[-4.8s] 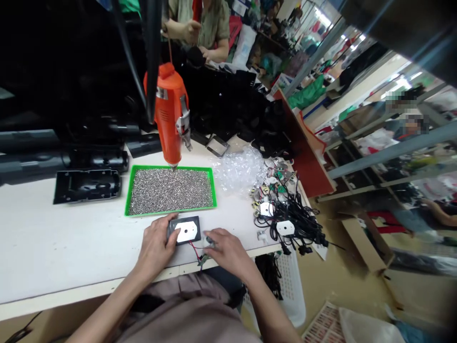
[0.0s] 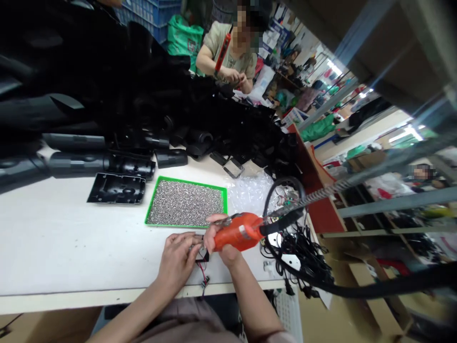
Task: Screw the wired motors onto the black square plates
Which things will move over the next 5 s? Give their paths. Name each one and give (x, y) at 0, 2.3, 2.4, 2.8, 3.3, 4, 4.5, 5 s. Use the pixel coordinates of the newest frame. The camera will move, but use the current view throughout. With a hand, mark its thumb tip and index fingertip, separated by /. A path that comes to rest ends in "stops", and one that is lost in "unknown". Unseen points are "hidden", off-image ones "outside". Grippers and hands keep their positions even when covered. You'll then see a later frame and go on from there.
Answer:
orange electric screwdriver: (236, 234) hidden (246, 242) (243, 233) (246, 240) (260, 212) (260, 230) (244, 233)
black square plate: (200, 249) (195, 249) (197, 251) (200, 250) (199, 254) (193, 252) stops
wired motor with white disc and circuit board: (201, 247) (198, 247) (199, 249) (202, 248) (202, 251) (196, 251) (196, 251) (193, 255)
left hand: (198, 244)/(202, 246) (193, 251)/(200, 241) (195, 252)/(201, 241) (197, 251)/(201, 239) (194, 251)/(200, 240) (189, 202)/(193, 199) (183, 243)/(188, 225) (187, 248)/(191, 229)

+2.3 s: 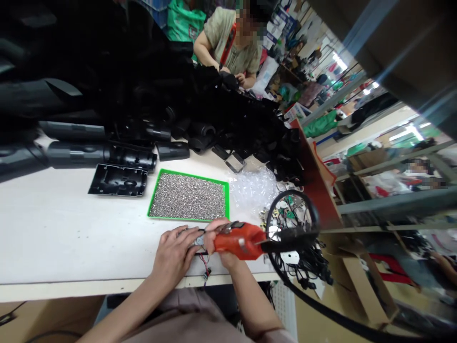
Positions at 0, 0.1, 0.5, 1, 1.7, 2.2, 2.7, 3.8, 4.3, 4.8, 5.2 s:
orange electric screwdriver: hidden (249, 235) (243, 225) (246, 229) (265, 206) (270, 222) (254, 223) (254, 229) (249, 226) (244, 224) (262, 210)
wired motor with white disc and circuit board: (200, 240) (202, 242) (204, 241) (205, 244) (200, 243) (200, 243) (197, 248) (195, 249) (195, 247) (197, 244) (199, 243)
left hand: (195, 244)/(202, 234) (197, 244)/(202, 234) (199, 244)/(203, 232) (196, 244)/(202, 233) (191, 196)/(195, 193) (186, 236)/(190, 218) (190, 241)/(194, 222) (190, 244)/(191, 224) (186, 257)/(193, 251) (186, 251)/(192, 247) (195, 194)/(191, 197)

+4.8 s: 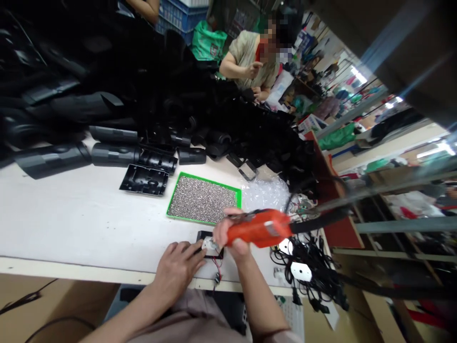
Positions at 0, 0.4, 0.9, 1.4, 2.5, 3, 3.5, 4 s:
orange electric screwdriver: (257, 230) (276, 217) (279, 225) (277, 243) (252, 242) (243, 261) (244, 234) (171, 163)
left hand: (199, 250)/(205, 247) (210, 196)/(206, 198) (206, 220)/(202, 219) (198, 231)/(198, 243) (194, 257)/(205, 252) (193, 257)/(205, 252) (192, 257)/(206, 251) (206, 254)/(208, 227)
right hand: (245, 236)/(235, 208) (253, 221)/(249, 196) (260, 230)/(246, 200) (249, 253)/(238, 213) (225, 251)/(224, 222) (204, 257)/(212, 251) (215, 248)/(208, 235) (210, 245)/(212, 238)

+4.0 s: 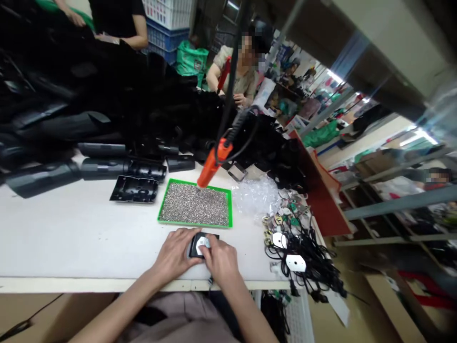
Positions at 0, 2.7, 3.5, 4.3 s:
black square plate: (236, 172) (236, 172) (238, 165) (220, 253)
clear plastic lens: hidden hidden (256, 184) (227, 243)
left hand: (200, 256)/(201, 230) (239, 238)/(246, 231) (249, 165)/(247, 168) (227, 243)/(222, 233)
right hand: (203, 247)/(205, 240) (254, 189)/(250, 184) (248, 192)/(249, 187) (233, 248)/(229, 242)

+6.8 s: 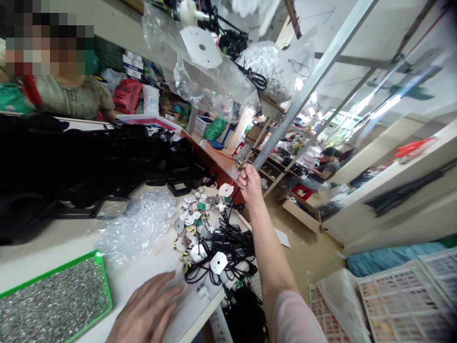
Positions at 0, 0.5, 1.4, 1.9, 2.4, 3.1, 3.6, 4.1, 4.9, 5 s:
wired motor with white disc, circuit board and power cord: (234, 178) (227, 173) (228, 169) (213, 186) (229, 165) (226, 168) (236, 171) (197, 216) (122, 309) (129, 313)
right hand: (243, 163)/(242, 169) (240, 158)/(237, 163) (239, 153)/(240, 156) (212, 178)/(216, 179) (232, 151)/(234, 152) (241, 142)/(238, 144) (252, 153)/(247, 153) (227, 181)/(215, 184) (164, 268)/(168, 280) (175, 285)/(175, 288)

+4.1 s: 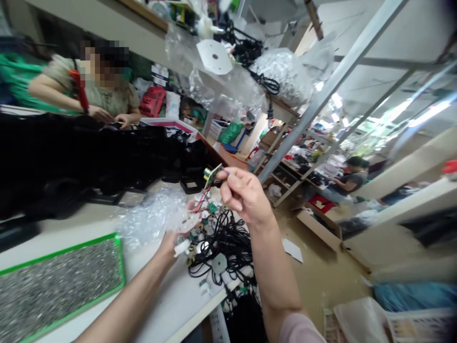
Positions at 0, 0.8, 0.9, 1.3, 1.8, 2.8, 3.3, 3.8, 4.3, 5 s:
wired motor with white disc, circuit board and power cord: (200, 205) (131, 282) (136, 287) outside outside outside outside outside outside outside
right hand: (229, 175)/(218, 178) (169, 252)/(171, 264) (177, 271)/(177, 274) (130, 338)/(118, 289) outside outside outside outside outside outside

